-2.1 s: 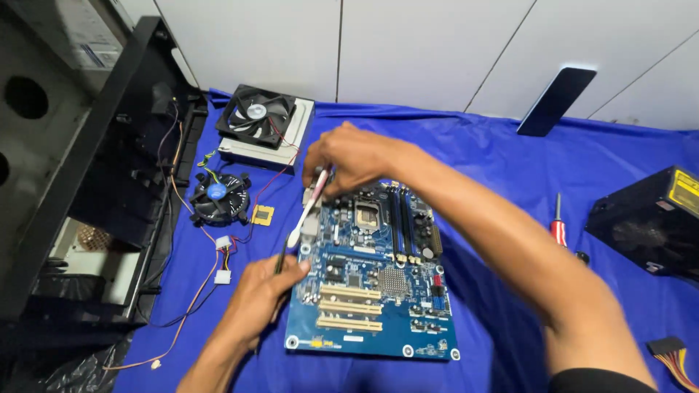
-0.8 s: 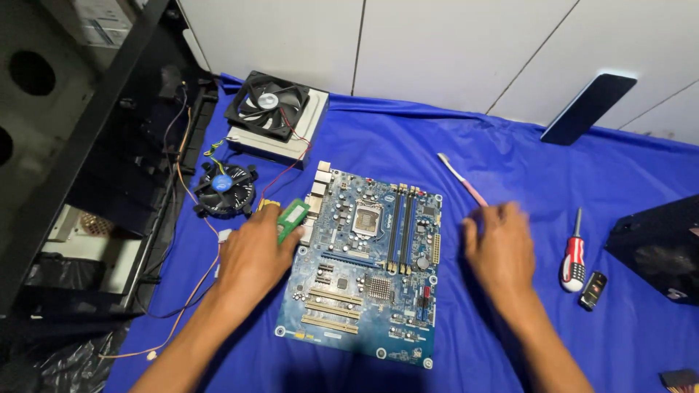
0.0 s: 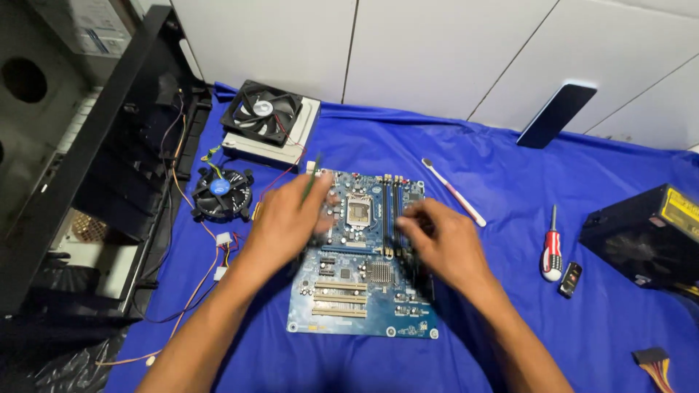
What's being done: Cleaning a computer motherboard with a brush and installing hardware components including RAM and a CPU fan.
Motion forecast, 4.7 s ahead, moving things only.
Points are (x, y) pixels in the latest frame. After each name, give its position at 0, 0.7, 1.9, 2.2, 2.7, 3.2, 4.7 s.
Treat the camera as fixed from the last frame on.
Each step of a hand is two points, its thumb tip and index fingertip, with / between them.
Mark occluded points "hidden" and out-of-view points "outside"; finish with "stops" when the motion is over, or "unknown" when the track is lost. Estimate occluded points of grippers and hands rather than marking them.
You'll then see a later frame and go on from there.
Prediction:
green RAM stick: (311, 182) (408, 201) (393, 199) (391, 200) (392, 204) stops
green RAM stick: hidden (374, 190) hidden hidden hidden hidden (402, 191)
left hand: (340, 181)/(334, 205) (407, 175)/(407, 196) (391, 177)/(387, 177) (393, 174)/(388, 176) (402, 186)/(388, 179) (406, 117)/(401, 143) (388, 167)/(396, 155)
right hand: (398, 224)/(405, 214) (407, 224)/(413, 200) (391, 219)/(398, 217) (390, 219)/(399, 220) (392, 210)/(402, 224) (394, 201)/(404, 197) (394, 210)/(415, 196)

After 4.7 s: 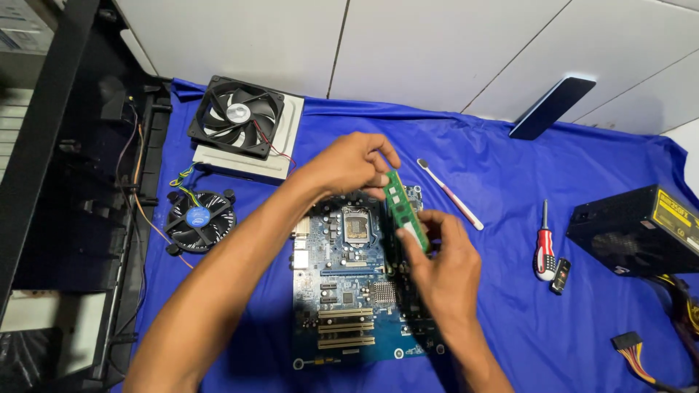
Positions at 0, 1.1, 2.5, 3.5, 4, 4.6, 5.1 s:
green RAM stick: (405, 210) (387, 217) (388, 224) stops
left hand: (387, 181)/(395, 166) (377, 184)/(385, 184) (392, 196)/(382, 187) (394, 193)/(383, 180) (374, 254)/(372, 215) (335, 155)/(338, 159) (252, 242)/(258, 234)
right hand: (399, 234)/(421, 218) (393, 240)/(402, 244) (390, 237)/(402, 241) (388, 235)/(403, 236) (443, 252)/(447, 251) (448, 265)/(448, 265) (446, 266)/(448, 267)

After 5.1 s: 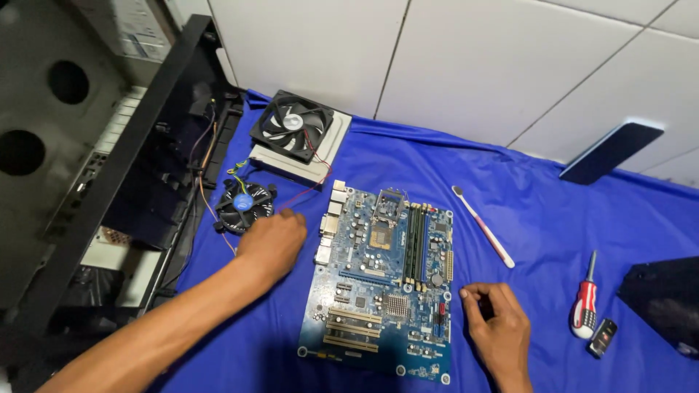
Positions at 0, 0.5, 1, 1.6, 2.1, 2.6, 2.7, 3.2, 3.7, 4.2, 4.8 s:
square CPU chip: hidden (395, 228) (394, 229) (387, 233) stops
left hand: (285, 233)/(293, 228) (386, 232)/(386, 221) (391, 219)/(390, 218) (380, 220)/(387, 204) (374, 212)/(383, 195) (374, 212)/(384, 194) (374, 211)/(383, 191) (378, 196)/(385, 187) (376, 199)/(385, 199) (368, 227)/(377, 222) (376, 234)/(378, 221)
right hand: (465, 293)/(468, 294) (413, 258)/(431, 226) (399, 243)/(406, 206) (391, 247)/(397, 228) (383, 244)/(390, 227) (382, 245)/(386, 227) (383, 246)/(386, 227) (380, 247)/(381, 227) (408, 218)/(414, 195) (406, 227)/(402, 212) (402, 198)/(401, 194)

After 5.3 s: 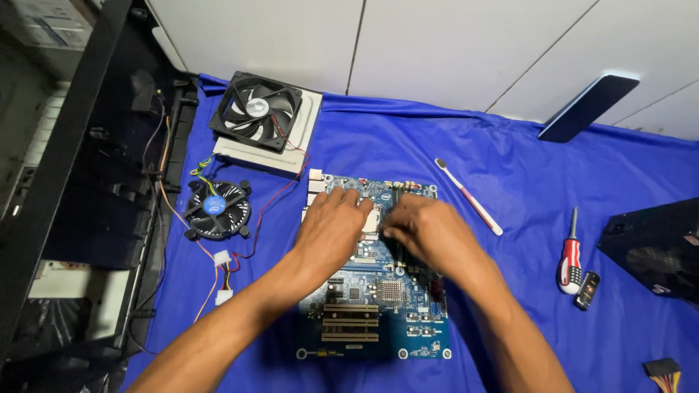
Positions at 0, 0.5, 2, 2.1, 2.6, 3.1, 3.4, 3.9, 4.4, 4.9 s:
left hand: (359, 235)/(365, 209) (357, 236)/(364, 207) (363, 229)/(373, 210) (366, 233)/(372, 209) (367, 238)/(371, 213) (371, 239)/(370, 210) (365, 235)/(369, 211) (344, 209)/(342, 202) (358, 235)/(361, 231) (372, 234)/(371, 236)
right hand: (386, 228)/(383, 226) (391, 214)/(388, 218) (386, 176)/(387, 178) (386, 177)/(388, 178) (385, 177)/(387, 179) (384, 178)/(387, 177) (384, 177)/(387, 177) (395, 218)/(392, 220) (392, 237)/(390, 233) (397, 200)/(398, 198)

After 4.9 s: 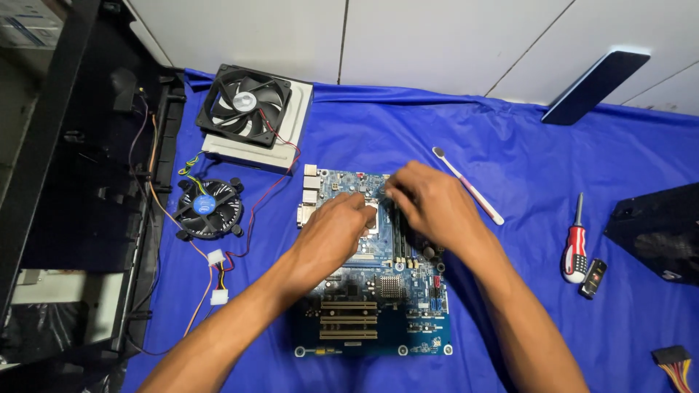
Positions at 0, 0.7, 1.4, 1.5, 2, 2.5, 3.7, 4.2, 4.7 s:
white and red toothbrush: (469, 186) (469, 186) (469, 186) (469, 186) (469, 186) (469, 186) (477, 247) (434, 293) (452, 277)
left hand: (368, 229)/(366, 230) (359, 227)/(364, 223) (359, 231)/(363, 218) (359, 231)/(364, 217) (349, 218)/(357, 211) (354, 227)/(362, 208) (315, 284)/(314, 278) (313, 315)/(312, 305) (333, 359)/(314, 301)
right hand: (391, 193)/(393, 191) (388, 234)/(382, 231) (388, 179)/(389, 174) (386, 176)/(389, 174) (388, 239)/(387, 241) (378, 226)/(385, 235) (483, 252)/(468, 239) (450, 306)/(441, 293) (463, 289)/(457, 280)

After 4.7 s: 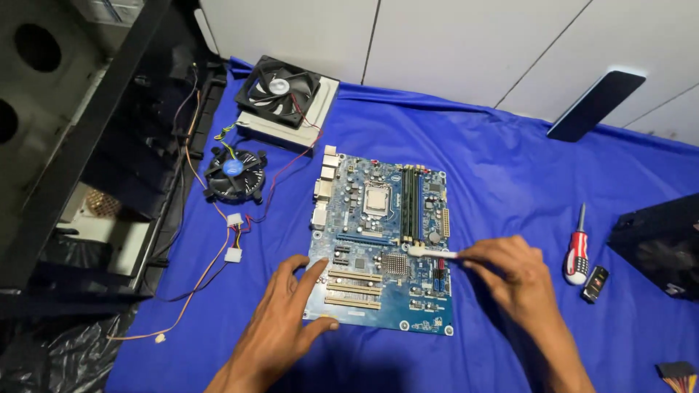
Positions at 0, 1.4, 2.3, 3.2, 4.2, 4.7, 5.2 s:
white and red toothbrush: (457, 255) (524, 222) stops
blue motherboard: (380, 242) (382, 241) (364, 237) (390, 228) (375, 206) (401, 191) (401, 191)
round CPU cooler fan with blue label: (235, 174) (235, 174) (235, 174) (235, 174) (235, 174) (248, 163) (231, 140)
left hand: (336, 322)/(324, 262) (357, 173)/(346, 159) (425, 112)/(404, 132) (295, 294)/(330, 289) (322, 269)/(344, 296) (259, 179)/(216, 132) (256, 157)/(188, 95)
right hand: (466, 267)/(461, 257) (443, 240)/(457, 243) (465, 217)/(469, 220) (313, 210)/(313, 173) (448, 227)/(453, 223) (483, 195)/(486, 188) (493, 195)/(490, 184)

